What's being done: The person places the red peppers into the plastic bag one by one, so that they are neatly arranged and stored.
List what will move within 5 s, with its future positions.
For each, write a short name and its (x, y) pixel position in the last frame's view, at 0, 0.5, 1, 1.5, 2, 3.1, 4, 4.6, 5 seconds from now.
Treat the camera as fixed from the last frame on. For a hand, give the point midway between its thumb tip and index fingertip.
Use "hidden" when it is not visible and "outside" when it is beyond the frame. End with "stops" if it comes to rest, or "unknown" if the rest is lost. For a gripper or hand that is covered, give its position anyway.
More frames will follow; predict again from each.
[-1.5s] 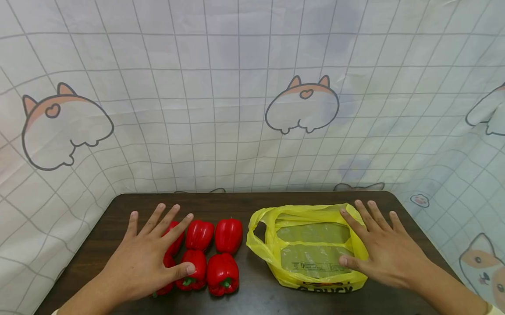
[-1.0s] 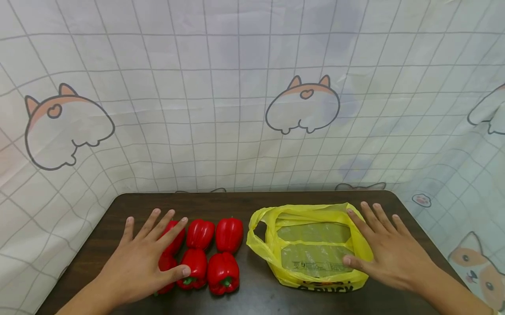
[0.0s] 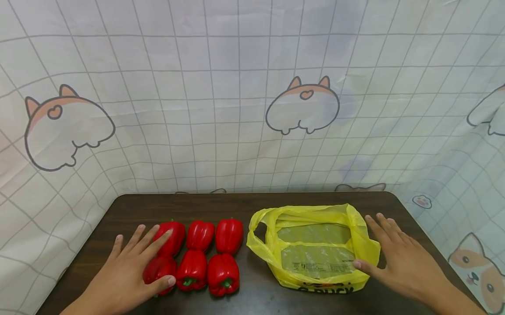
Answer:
red bell pepper: (159, 274) (159, 274) (159, 274) (159, 274) (159, 274) (158, 277) (162, 265) (181, 257) (197, 252)
left hand: (176, 249) (166, 258) (161, 262) (159, 266) (160, 267) (159, 268) (162, 257) (181, 249) (195, 244)
right hand: (356, 234) (362, 238) (364, 239) (366, 241) (370, 243) stops

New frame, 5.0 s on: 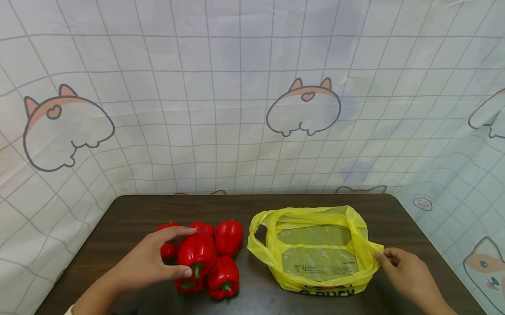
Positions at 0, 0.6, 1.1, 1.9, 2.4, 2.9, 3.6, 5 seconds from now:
red bell pepper: (197, 255) (214, 254) (229, 252) (248, 251) (263, 251) (274, 252) (288, 251) (296, 255)
left hand: (195, 247) (212, 246) (226, 246) (245, 245) (258, 244) (269, 245) (284, 244) (294, 249)

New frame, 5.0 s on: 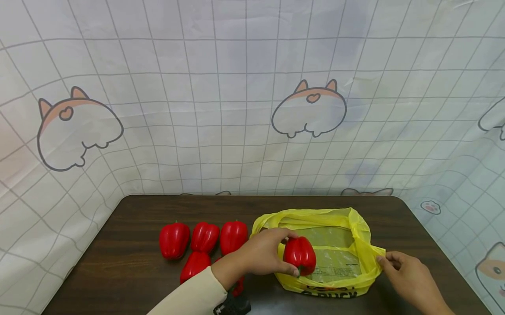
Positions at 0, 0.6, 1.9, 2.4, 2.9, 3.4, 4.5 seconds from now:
red bell pepper: (299, 256) (290, 256) stops
left hand: (297, 250) (293, 251) (245, 241) (227, 237) (208, 236) (190, 233) (173, 235)

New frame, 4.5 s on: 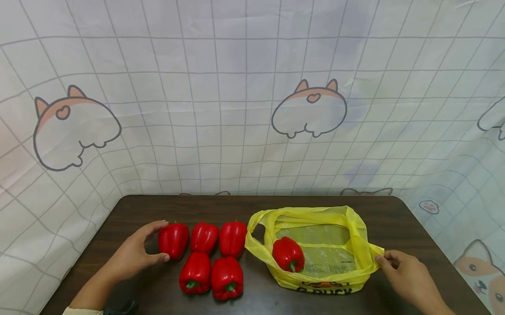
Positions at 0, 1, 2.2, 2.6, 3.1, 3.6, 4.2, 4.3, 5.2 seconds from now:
red bell pepper: (174, 241) (174, 239) (198, 217) (215, 215) (231, 215) (247, 212) (270, 216) (273, 216) (286, 224)
left hand: (172, 235) (174, 235) (197, 216) (212, 214) (227, 213) (242, 211) (264, 214) (267, 215) (283, 220)

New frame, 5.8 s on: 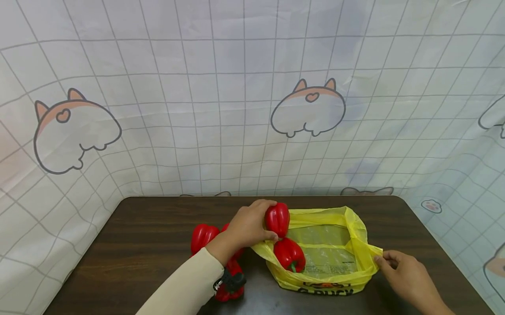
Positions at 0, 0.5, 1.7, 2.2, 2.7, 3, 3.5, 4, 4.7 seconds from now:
red bell pepper: (277, 220) (295, 224) stops
left hand: (276, 217) (276, 219) (253, 226) (234, 236) (216, 248) (209, 252) (202, 261) (201, 265) (201, 272)

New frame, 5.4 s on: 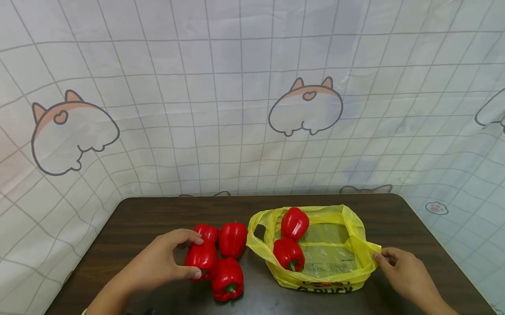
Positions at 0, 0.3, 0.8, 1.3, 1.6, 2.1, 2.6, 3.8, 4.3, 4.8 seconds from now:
red bell pepper: (201, 260) (214, 253) (236, 246) (255, 244) (265, 245) (279, 247) (291, 249) (315, 247) (319, 249) (321, 257)
left hand: (205, 253) (217, 248) (237, 242) (256, 239) (266, 240) (279, 239) (291, 239) (314, 239) (318, 243) (319, 251)

